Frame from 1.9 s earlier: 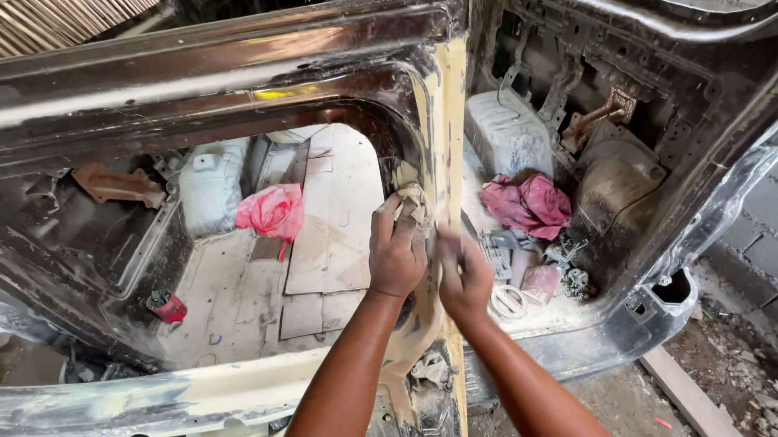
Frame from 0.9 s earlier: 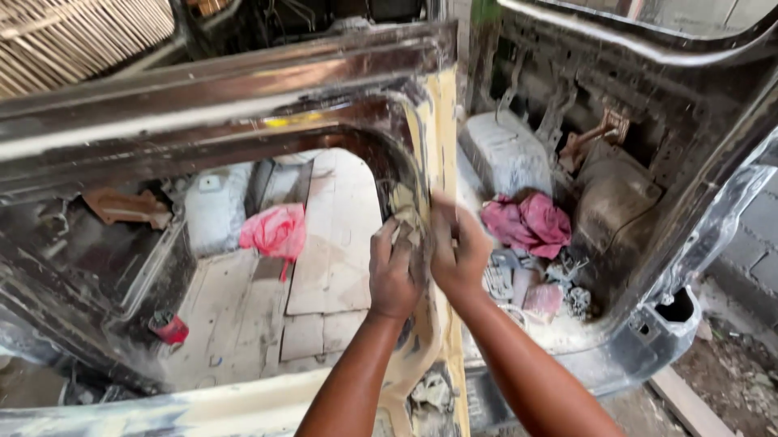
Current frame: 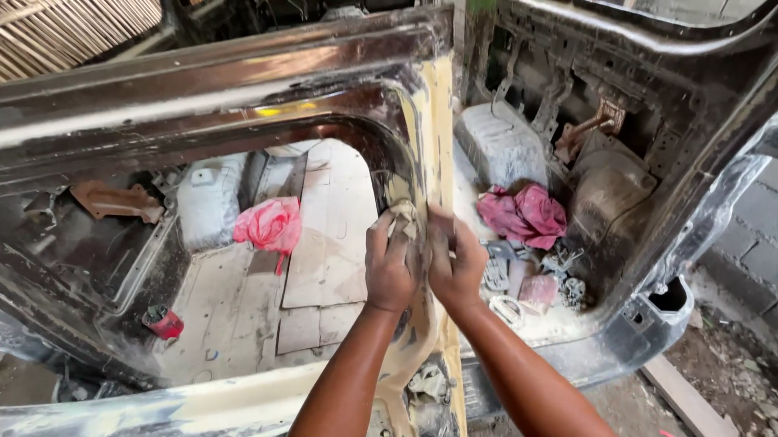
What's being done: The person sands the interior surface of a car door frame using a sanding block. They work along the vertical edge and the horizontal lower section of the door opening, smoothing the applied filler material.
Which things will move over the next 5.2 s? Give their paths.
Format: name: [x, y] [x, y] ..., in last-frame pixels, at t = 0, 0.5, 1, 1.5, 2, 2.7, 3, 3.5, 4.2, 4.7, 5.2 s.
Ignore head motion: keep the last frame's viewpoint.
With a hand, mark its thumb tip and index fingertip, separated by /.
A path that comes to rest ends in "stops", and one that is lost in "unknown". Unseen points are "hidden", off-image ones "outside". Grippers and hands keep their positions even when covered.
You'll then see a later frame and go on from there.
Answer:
folded tan sandpaper: [440, 218] [426, 174] [439, 119] [436, 216] [447, 236] [494, 222] [491, 228] [455, 148] [456, 60] [456, 90] [454, 64]
crumpled beige rag: [402, 218] [402, 209] [405, 214] [403, 216] [407, 224] [422, 276] [442, 153] [443, 202] [445, 211] [442, 210] [447, 218]
left hand: [413, 234]/[407, 214] [415, 235]/[408, 214] [414, 241]/[411, 227] [412, 238]/[409, 218] [414, 245]/[408, 220] [437, 297]/[440, 280] [438, 181]/[437, 183] [436, 222]/[440, 215] [435, 236]/[441, 225] [439, 237]/[442, 228] [440, 241]/[444, 233]
right hand: [436, 225]/[437, 207] [423, 186]/[423, 172] [437, 129]/[439, 117] [436, 232]/[438, 216] [446, 234]/[451, 214] [490, 222]/[494, 217] [484, 231]/[485, 222] [446, 151]/[454, 140] [435, 54]/[449, 47] [437, 85]/[447, 84] [439, 63]/[452, 68]

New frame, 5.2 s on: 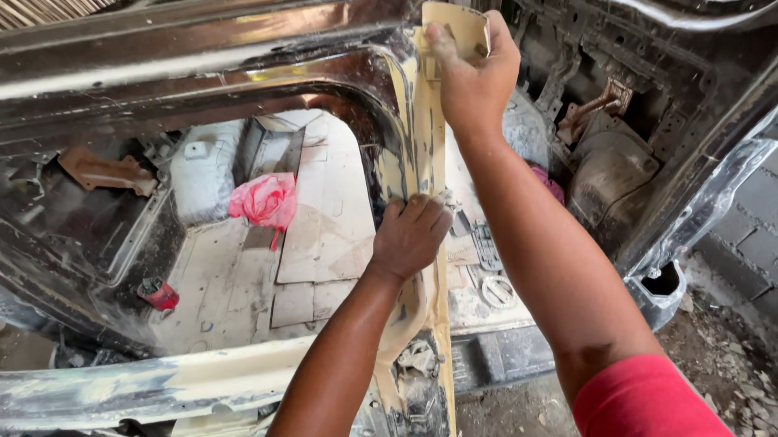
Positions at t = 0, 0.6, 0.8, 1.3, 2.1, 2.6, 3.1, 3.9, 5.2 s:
folded tan sandpaper: [455, 32] [456, 41] [457, 62] [451, 49] [460, 55] [458, 43] [464, 61] [457, 50] [445, 63]
crumpled beige rag: [446, 202] [445, 204] [443, 209] [442, 185] [440, 137] [442, 137] [439, 141] [441, 135] [433, 133]
left hand: [439, 226]/[443, 218] [437, 223]/[441, 211] [434, 226]/[439, 217] [432, 148]/[434, 143] [435, 155]/[438, 150] stops
right hand: [438, 31]/[452, 37] [438, 35]/[451, 45] [439, 46]/[451, 53] [434, 50]/[447, 46] [441, 43]/[452, 47] [441, 41]/[452, 41] [440, 44]/[455, 42] [435, 51]/[447, 46] [425, 58]/[464, 75]

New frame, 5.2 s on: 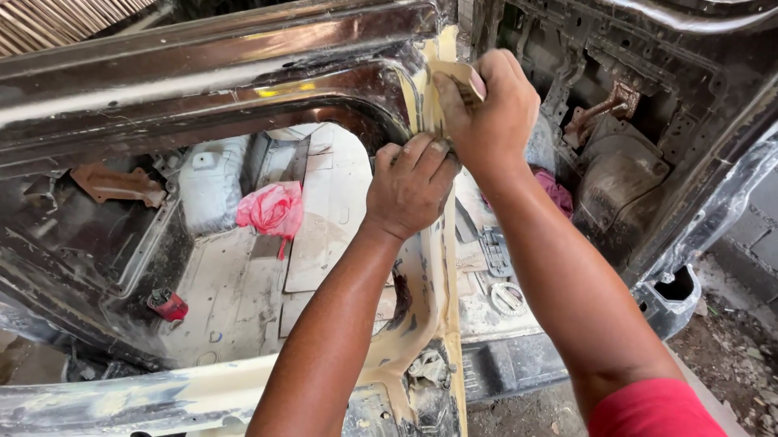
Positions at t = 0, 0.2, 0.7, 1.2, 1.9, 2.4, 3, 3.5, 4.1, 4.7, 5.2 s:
folded tan sandpaper: [457, 78] [454, 59] [461, 78] [458, 78] [466, 83] [460, 59] [462, 63] [462, 76] [461, 86] [464, 94] [453, 62]
crumpled beige rag: [445, 146] [452, 155] [445, 147] [447, 153] [450, 148] [457, 157] [457, 158] [454, 153] [446, 150] [446, 150] [452, 157]
right hand: [437, 73]/[476, 89] [436, 63]/[478, 73] [439, 73]/[469, 92] [441, 67]/[474, 89] [444, 78]/[470, 95] [436, 58]/[481, 78] [441, 59]/[485, 81] [440, 69]/[470, 93] [440, 77]/[470, 102] [442, 84]/[481, 112] [431, 59]/[471, 78]

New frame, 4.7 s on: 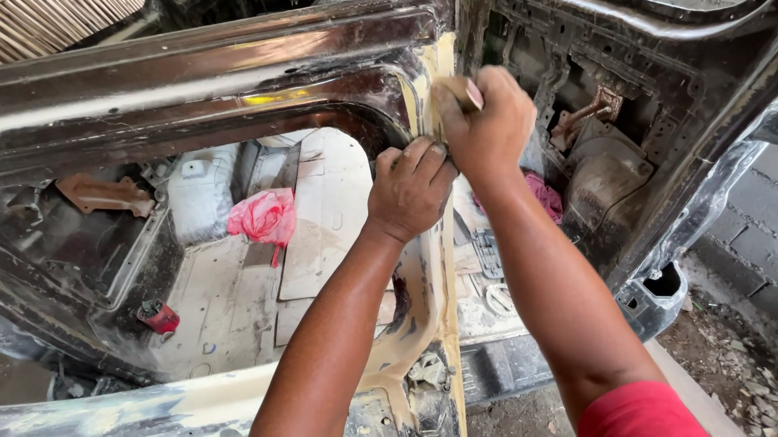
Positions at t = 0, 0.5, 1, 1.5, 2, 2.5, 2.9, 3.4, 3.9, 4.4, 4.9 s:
folded tan sandpaper: [459, 92] [448, 61] [455, 96] [452, 66] [459, 95] [459, 122] [458, 108] [459, 130] [458, 122] [461, 69] [468, 84]
crumpled beige rag: [442, 149] [449, 156] [440, 149] [440, 161] [445, 181] [436, 185] [439, 186] [441, 192] [438, 189] [449, 189] [449, 188]
left hand: [449, 173]/[451, 164] [450, 178]/[453, 169] [447, 173]/[451, 163] [445, 183]/[444, 174] [445, 196]/[440, 186] [444, 202]/[438, 194] [441, 199]/[436, 193] [444, 204]/[436, 196] [444, 201]/[437, 192] [447, 205]/[442, 198] [448, 207]/[441, 197]
right hand: [437, 83]/[478, 111] [426, 58]/[466, 77] [435, 85]/[473, 107] [438, 65]/[470, 89] [441, 84]/[480, 112] [436, 112]/[472, 134] [439, 105]/[472, 124] [447, 132]/[471, 126] [440, 118]/[463, 124] [446, 70]/[470, 78] [446, 83]/[470, 93]

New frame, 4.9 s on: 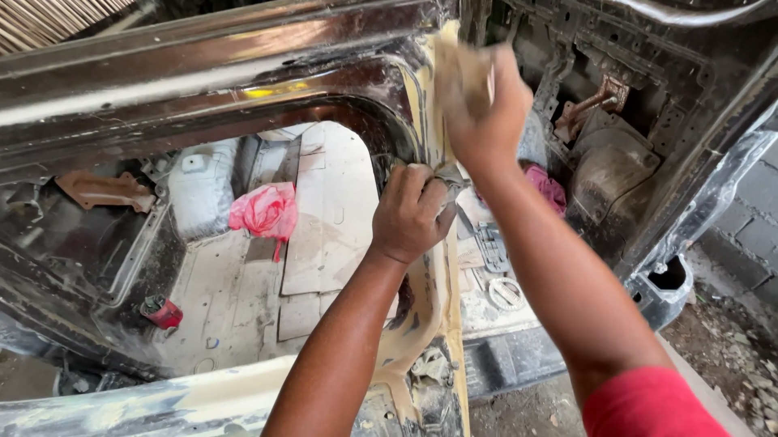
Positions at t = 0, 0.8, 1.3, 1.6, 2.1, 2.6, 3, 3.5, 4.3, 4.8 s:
folded tan sandpaper: [464, 75] [458, 63] [449, 112] [453, 80] [459, 135] [527, 126] [555, 197] [549, 238] [524, 248] [460, 261]
crumpled beige rag: [447, 180] [449, 186] [436, 188] [443, 184] [437, 185] [448, 104] [487, 85] [459, 294] [474, 307] [421, 265]
left hand: [446, 198]/[440, 189] [447, 198]/[442, 190] [442, 194]/[436, 189] [442, 196]/[438, 188] [441, 198]/[436, 189] [454, 139]/[445, 134] [478, 112]/[477, 119] [459, 315]/[454, 313] [467, 314]/[465, 320] [447, 280]/[443, 277]
right hand: [443, 75]/[466, 84] [440, 66]/[466, 73] [441, 100]/[460, 108] [437, 76]/[459, 82] [441, 138]/[458, 136] [515, 129]/[522, 122] [542, 197]/[550, 188] [537, 237]/[544, 234] [529, 250]/[525, 239] [445, 285]/[462, 257]

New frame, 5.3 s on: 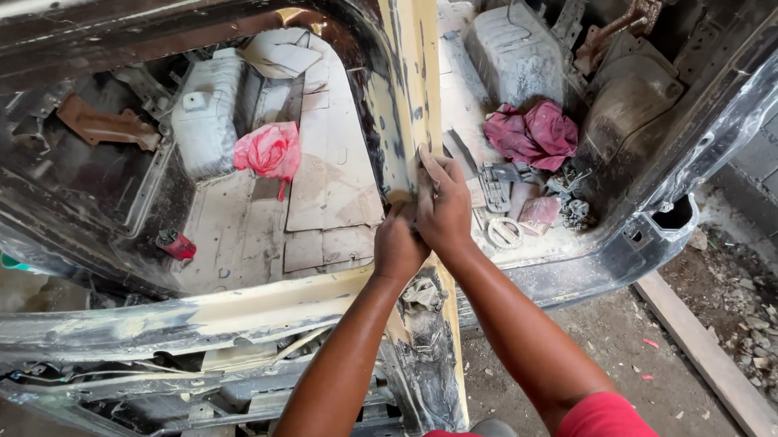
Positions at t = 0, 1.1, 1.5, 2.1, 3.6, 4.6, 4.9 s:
folded tan sandpaper: [427, 168] [417, 77] [410, 84] [408, 87] [414, 102] [415, 127] [413, 111]
left hand: [431, 224]/[422, 200] [438, 233]/[432, 212] [435, 232]/[432, 211] [435, 232]/[433, 214] [437, 229]/[434, 218] [435, 225]/[435, 209] [440, 225]/[437, 208]
right hand: [421, 172]/[420, 147] [414, 81]/[410, 59] [411, 96]/[410, 75] [409, 101]/[409, 79] [414, 119]/[414, 96] [413, 139]/[412, 120] [411, 123]/[411, 103]

